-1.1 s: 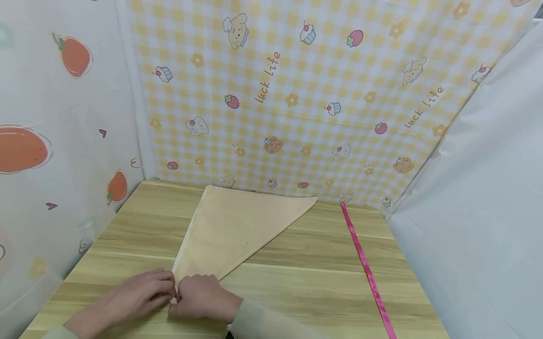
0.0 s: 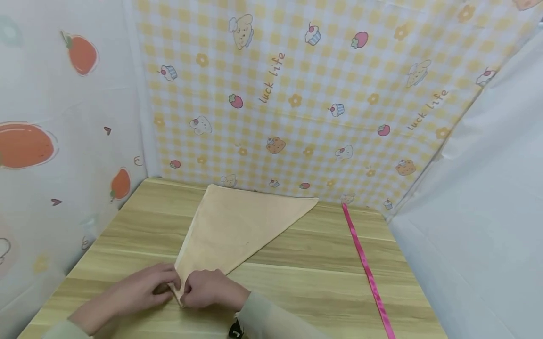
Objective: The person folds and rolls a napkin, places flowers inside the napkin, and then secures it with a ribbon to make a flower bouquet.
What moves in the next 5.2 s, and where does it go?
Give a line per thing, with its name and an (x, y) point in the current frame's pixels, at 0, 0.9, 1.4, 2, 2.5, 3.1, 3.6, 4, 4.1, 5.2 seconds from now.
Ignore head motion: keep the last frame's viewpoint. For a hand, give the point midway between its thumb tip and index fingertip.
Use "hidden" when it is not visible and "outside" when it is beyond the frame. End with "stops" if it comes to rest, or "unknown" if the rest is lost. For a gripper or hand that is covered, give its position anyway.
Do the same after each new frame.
left hand: (172, 296) (177, 296) (176, 296) (178, 297) (182, 291) (184, 290) (186, 288) (184, 289) (185, 289) (189, 283)
right hand: (180, 307) (181, 305) (183, 307) (182, 309) (189, 298) (185, 298) (194, 299) (197, 295) (197, 295) (196, 291)

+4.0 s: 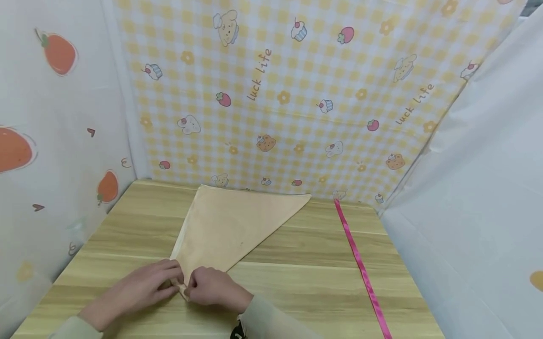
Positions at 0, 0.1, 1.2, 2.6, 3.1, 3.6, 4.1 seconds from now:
left hand: (175, 291) (176, 290) (180, 285) (182, 284) stops

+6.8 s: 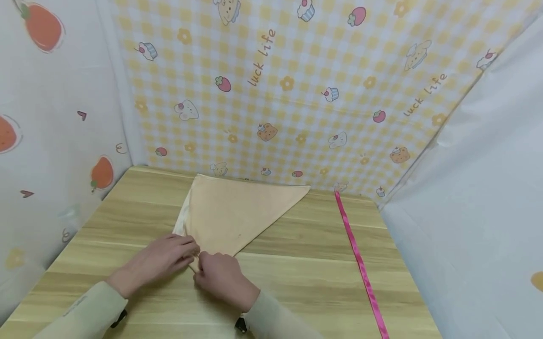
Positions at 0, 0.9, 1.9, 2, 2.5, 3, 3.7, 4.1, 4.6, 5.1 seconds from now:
left hand: (190, 259) (192, 252) (189, 257) (191, 256) (194, 252) (197, 248) (195, 248) (198, 244) stops
right hand: (196, 277) (199, 269) (205, 265) (205, 265) (206, 264) (207, 266) (211, 261) (209, 257) (213, 260) (213, 255)

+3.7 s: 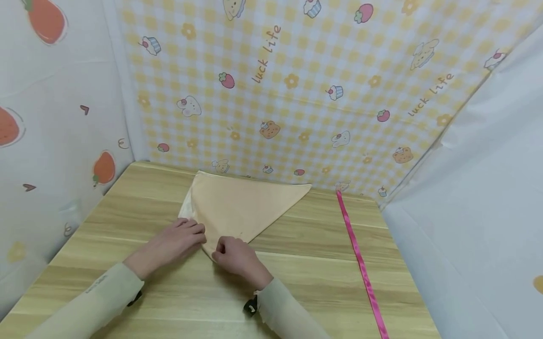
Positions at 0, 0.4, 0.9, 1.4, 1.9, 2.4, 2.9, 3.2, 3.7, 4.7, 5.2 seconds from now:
left hand: (196, 245) (200, 241) (201, 241) (201, 240) (207, 241) (209, 240) (209, 241) (211, 241) (214, 236) (218, 233) (215, 230)
right hand: (212, 258) (210, 255) (214, 257) (215, 252) (215, 251) (217, 251) (220, 249) (219, 246) (222, 245) (227, 243) (229, 242)

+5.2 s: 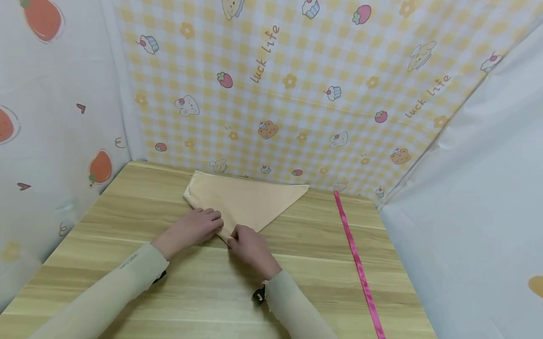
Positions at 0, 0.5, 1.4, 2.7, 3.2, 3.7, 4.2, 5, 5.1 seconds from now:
peach cloth napkin: (233, 202) (234, 203) (237, 203) (241, 203) (241, 202) (242, 202) stops
left hand: (212, 231) (216, 230) (219, 227) (222, 225) (225, 225) (228, 223) (229, 223) stops
right hand: (227, 243) (230, 241) (237, 239) (240, 236) (239, 233) (242, 237) (244, 235) stops

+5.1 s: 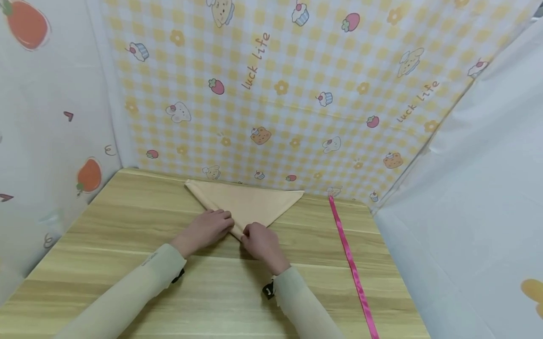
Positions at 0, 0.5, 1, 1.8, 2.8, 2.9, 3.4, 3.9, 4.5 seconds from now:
left hand: (226, 230) (229, 230) (230, 224) (233, 227) (236, 222) (236, 222) (237, 223) (238, 223) (237, 228)
right hand: (240, 242) (241, 236) (244, 238) (247, 234) (249, 236) (249, 236) (250, 232) (250, 235) (251, 240)

